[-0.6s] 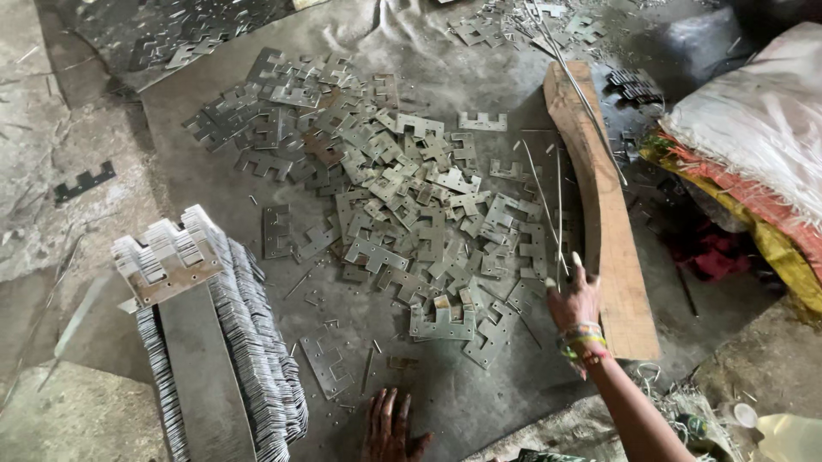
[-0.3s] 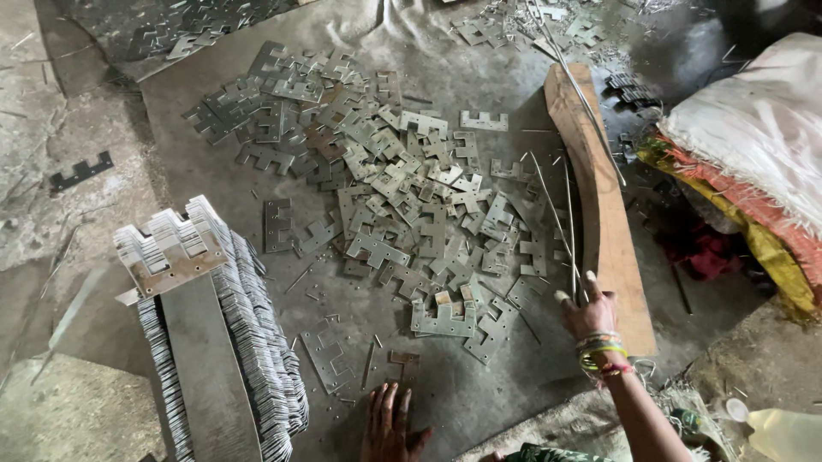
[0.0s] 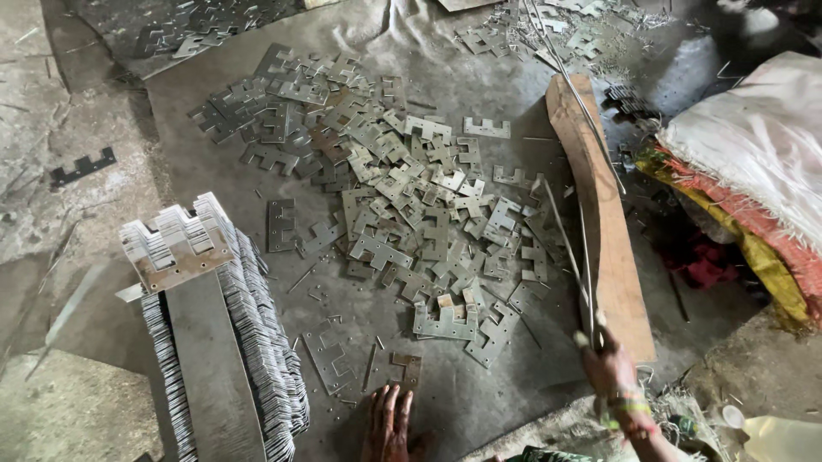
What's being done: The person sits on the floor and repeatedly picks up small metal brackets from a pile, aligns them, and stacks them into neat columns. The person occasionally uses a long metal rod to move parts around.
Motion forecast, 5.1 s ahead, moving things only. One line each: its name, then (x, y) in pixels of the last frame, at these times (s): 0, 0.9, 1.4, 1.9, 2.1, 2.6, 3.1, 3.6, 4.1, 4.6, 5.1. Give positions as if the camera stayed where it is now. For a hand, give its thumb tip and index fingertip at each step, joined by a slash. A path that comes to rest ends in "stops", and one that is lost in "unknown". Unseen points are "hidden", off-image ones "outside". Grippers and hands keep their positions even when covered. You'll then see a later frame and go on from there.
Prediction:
long bent metal rod: (584, 276) (578, 332) (562, 335) (496, 275) (538, 279) (543, 251) (482, 217) (502, 277) (387, 262) (481, 306) (522, 315)
right hand: (573, 339)/(589, 320) (594, 428)/(605, 388) (587, 433)/(586, 395) (555, 381)/(551, 341) (567, 357)/(567, 321) (556, 316)/(560, 291) (486, 277)/(495, 253) (520, 371)/(526, 328) (438, 301)/(436, 280) (524, 371)/(525, 337) (536, 404)/(548, 368)

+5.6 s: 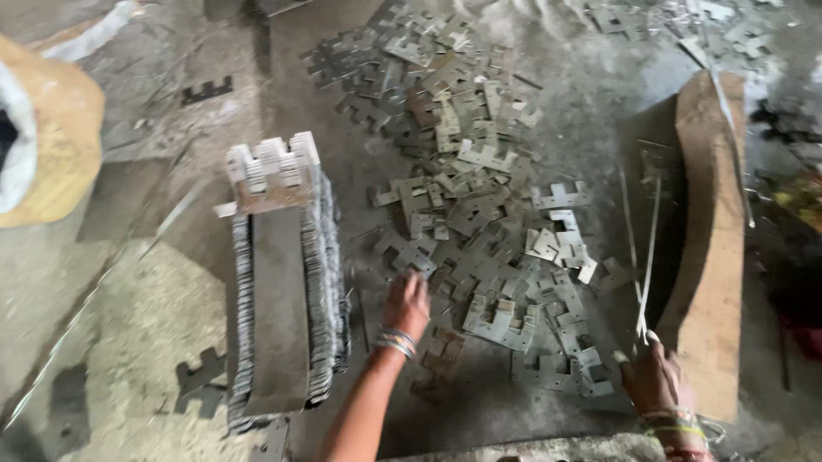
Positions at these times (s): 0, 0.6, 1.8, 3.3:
small stack of metal brackets: (501, 322) (501, 322) (466, 318) (446, 344)
notched metal bracket: (405, 252) (423, 257) (385, 324) (385, 324)
left hand: (429, 291)/(425, 275) (418, 273)/(415, 252) (478, 312)/(459, 292) (419, 327)/(439, 320)
right hand: (619, 348)/(648, 326) (560, 246)/(569, 227) (564, 285)/(563, 251) (519, 339)/(518, 317)

